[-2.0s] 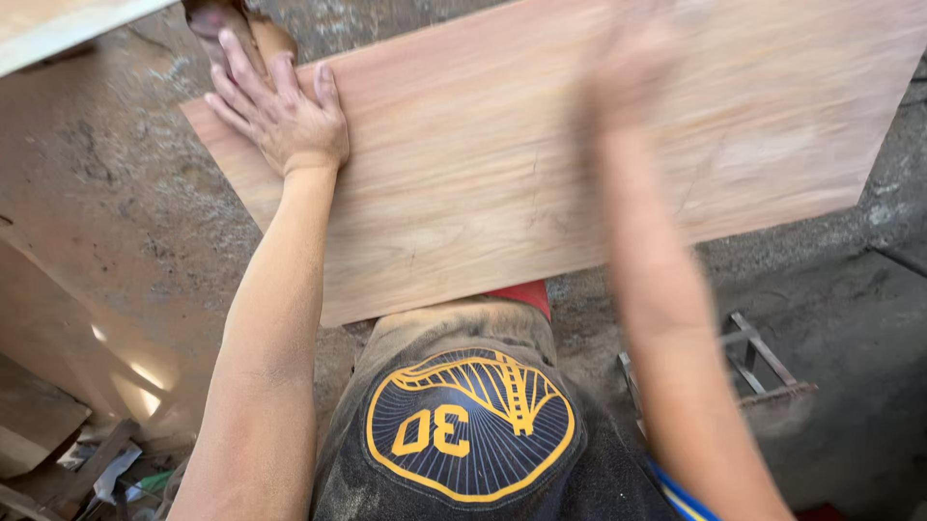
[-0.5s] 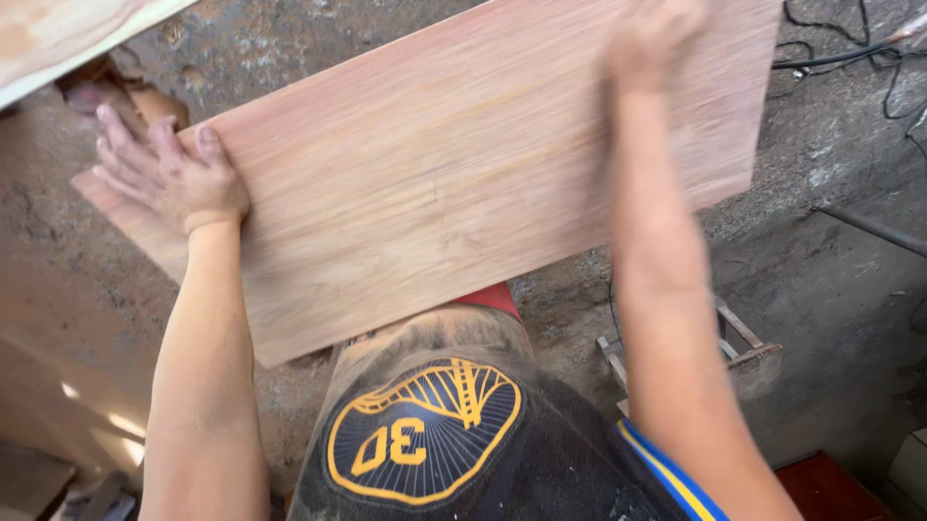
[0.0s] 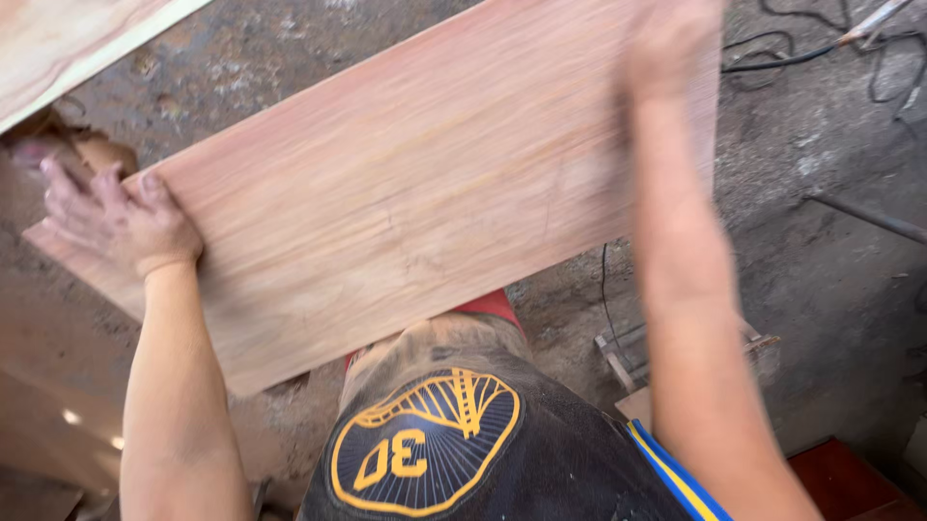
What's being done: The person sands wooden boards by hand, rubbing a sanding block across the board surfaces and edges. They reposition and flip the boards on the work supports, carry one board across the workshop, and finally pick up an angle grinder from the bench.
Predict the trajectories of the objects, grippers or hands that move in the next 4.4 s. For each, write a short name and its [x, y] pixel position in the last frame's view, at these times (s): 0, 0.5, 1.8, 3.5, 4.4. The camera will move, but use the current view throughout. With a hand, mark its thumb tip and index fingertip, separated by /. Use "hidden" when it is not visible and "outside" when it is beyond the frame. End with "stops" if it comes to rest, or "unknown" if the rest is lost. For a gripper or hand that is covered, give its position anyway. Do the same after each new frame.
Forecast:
maroon sanding block: hidden hidden [563, 96] hidden [411, 76]
left hand: [153, 173]/[123, 173] [144, 160]/[115, 157] [151, 164]/[131, 165] [157, 166]/[131, 159] [218, 134]/[186, 126]

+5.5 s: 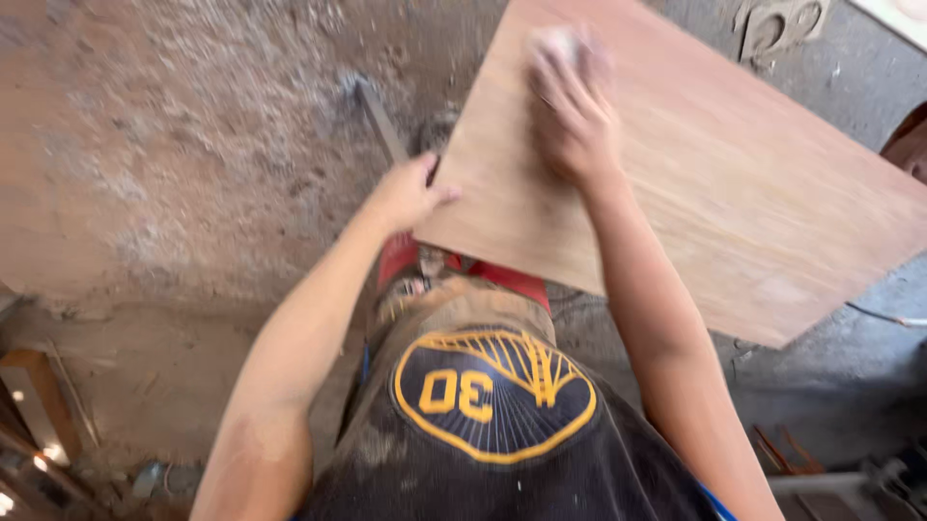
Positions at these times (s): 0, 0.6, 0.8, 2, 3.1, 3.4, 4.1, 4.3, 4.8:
short reddish wooden board: [666, 181] [659, 172] [675, 173] [641, 199] stops
maroon sanding block: [568, 55] [727, 156] [640, 53] [656, 206] [771, 193] [774, 190] hidden hidden hidden
left hand: [459, 192]/[444, 169] [457, 190]/[441, 163] [455, 188]/[439, 162] [472, 151]/[475, 76] [543, 81]/[553, 8] [541, 86]/[547, 12] [583, 84]/[600, 8] [574, 121]/[593, 46] [538, 236]/[586, 226]
right hand: [546, 97]/[538, 63] [691, 151]/[704, 116] [613, 77]/[635, 34] [619, 213]/[647, 194] [730, 196]/[752, 178] [743, 201]/[758, 180] [592, 381]/[581, 379] [521, 393]/[514, 392] [574, 370]/[560, 377]

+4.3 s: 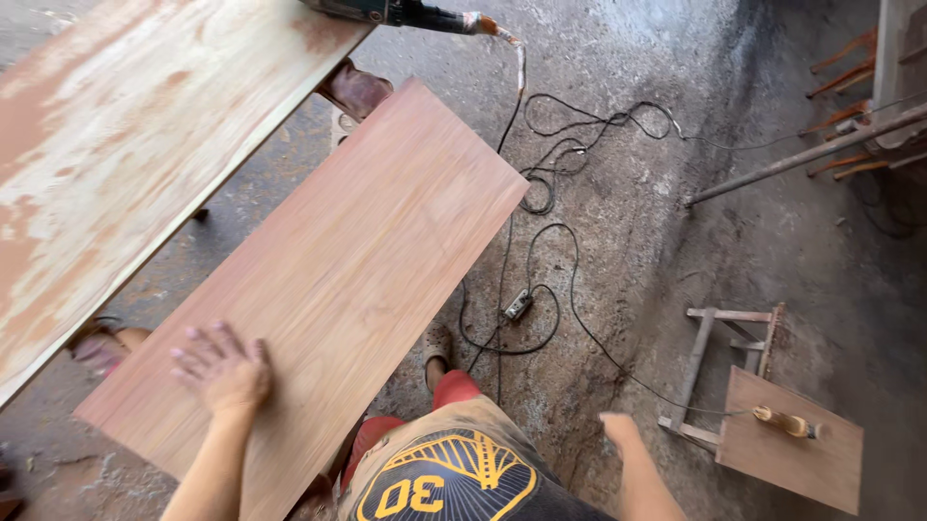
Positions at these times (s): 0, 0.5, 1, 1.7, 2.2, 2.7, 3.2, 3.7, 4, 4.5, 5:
short reddish wooden board: [322, 297] [322, 297] [323, 299] [202, 167] [157, 213] [228, 216] [272, 224] [323, 270] [344, 272] [307, 290] [285, 278]
maroon sanding block: hidden hidden hidden hidden hidden hidden hidden [471, 46] [483, 56] [435, 45] [334, 160]
left hand: [263, 338]/[216, 319] [368, 372]/[366, 330] [340, 388]/[349, 341] [84, 244]/[45, 215] outside outside outside [34, 416]/[53, 460] [84, 385]/[94, 446] [90, 411]/[98, 489] [151, 392]/[80, 420]
right hand: [591, 404]/[595, 409] [556, 346]/[561, 362] [559, 324]/[563, 324] [510, 268]/[513, 279] unknown

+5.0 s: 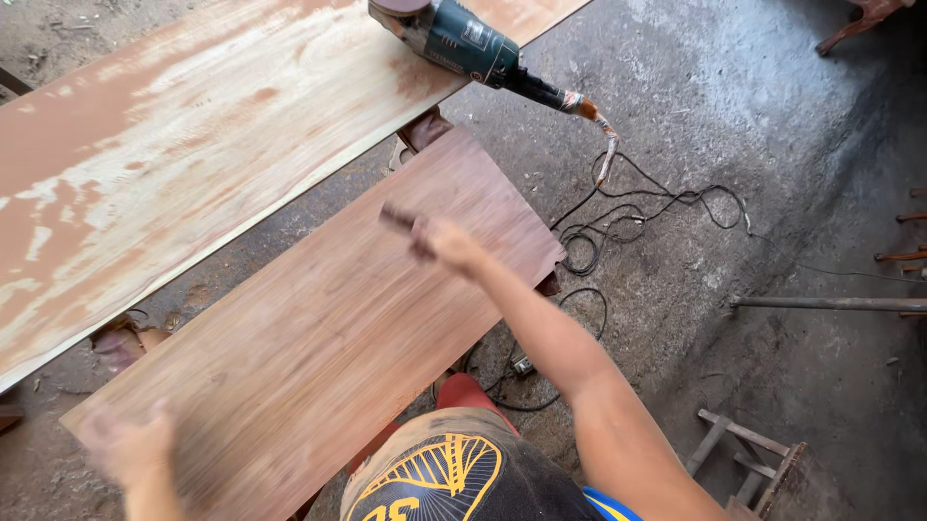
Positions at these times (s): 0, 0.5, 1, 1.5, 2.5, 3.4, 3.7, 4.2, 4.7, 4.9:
maroon sanding block: [403, 220] [357, 353] [278, 363] stops
left hand: [178, 388]/[111, 396] [347, 368]/[342, 354] [276, 367]/[268, 363] [276, 361]/[265, 357] stops
right hand: [413, 222]/[411, 242] [460, 394]/[443, 360] [505, 494]/[480, 438] [517, 507]/[493, 434] [516, 509]/[488, 452] [513, 514]/[495, 471] [504, 516]/[493, 487] [503, 516]/[497, 501] [512, 517]/[502, 490] [514, 504]/[500, 464]

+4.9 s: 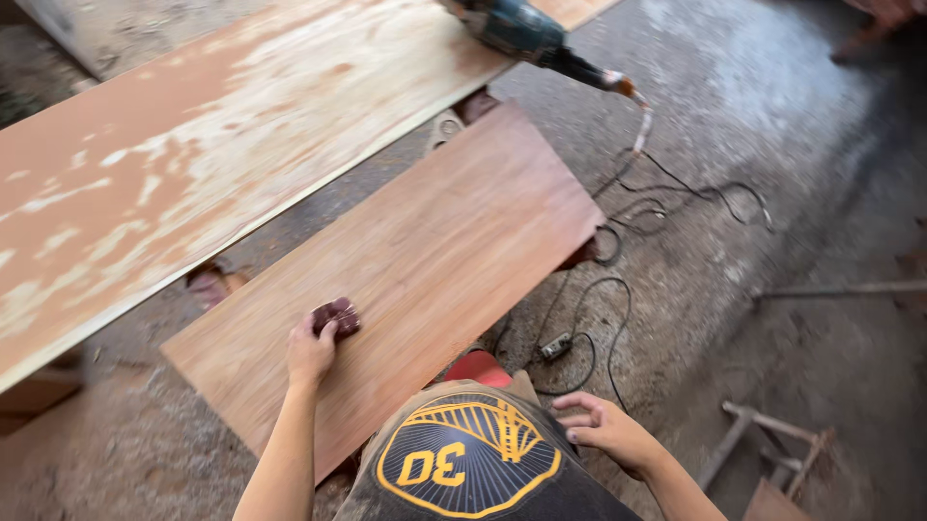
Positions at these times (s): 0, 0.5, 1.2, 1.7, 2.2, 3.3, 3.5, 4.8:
maroon sanding block: [336, 318] [335, 319] [331, 323] [383, 353] [262, 296] [391, 203] [292, 279] [245, 326]
left hand: [335, 318]/[321, 313] [335, 320]/[321, 318] [332, 328]/[326, 322] [386, 358]/[389, 352] [270, 315]/[268, 287] [398, 229]/[396, 208] [311, 289]/[317, 277] [288, 309]/[284, 296]
right hand: [569, 440]/[552, 409] [570, 454]/[552, 413] [579, 444]/[573, 437] [594, 367]/[585, 361] [490, 220]/[499, 195] [488, 224]/[507, 196] [486, 224]/[505, 196] [490, 219]/[509, 189]

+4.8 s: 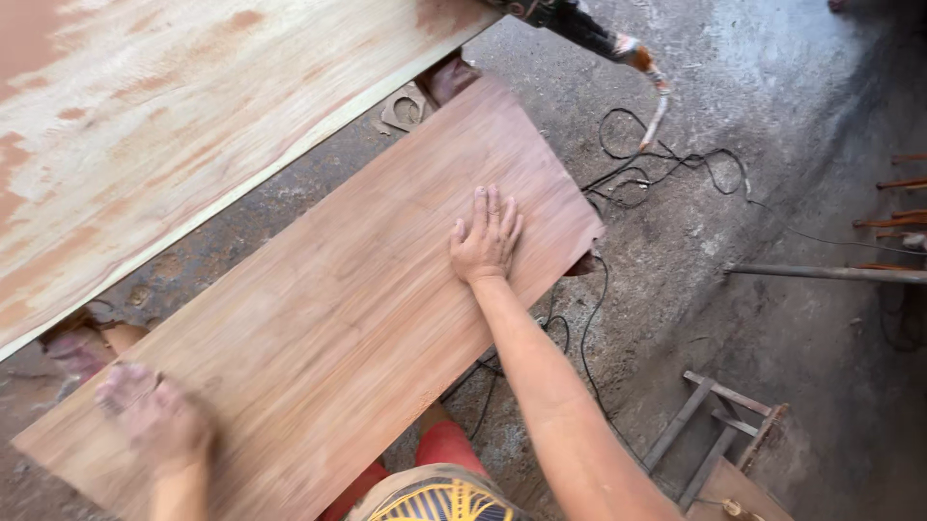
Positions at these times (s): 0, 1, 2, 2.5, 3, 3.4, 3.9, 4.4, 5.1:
maroon sanding block: [130, 388] [81, 387] [93, 372] [167, 331] [258, 378] [385, 269] [296, 261] [375, 180] [426, 162]
left hand: [194, 356]/[188, 338] [135, 376]/[110, 355] [153, 355]/[134, 324] [197, 339]/[193, 311] [212, 381]/[242, 364] [215, 319]/[178, 308] [191, 327]/[144, 317] [191, 336]/[144, 324] [194, 340]/[147, 328]
right hand: [460, 222]/[484, 185] [474, 204]/[489, 173] [472, 211]/[488, 177] [465, 218]/[486, 182] [368, 271]/[367, 249] [384, 273]/[386, 261] [295, 288]/[277, 264] [364, 205]/[361, 171] [415, 188]/[411, 157]

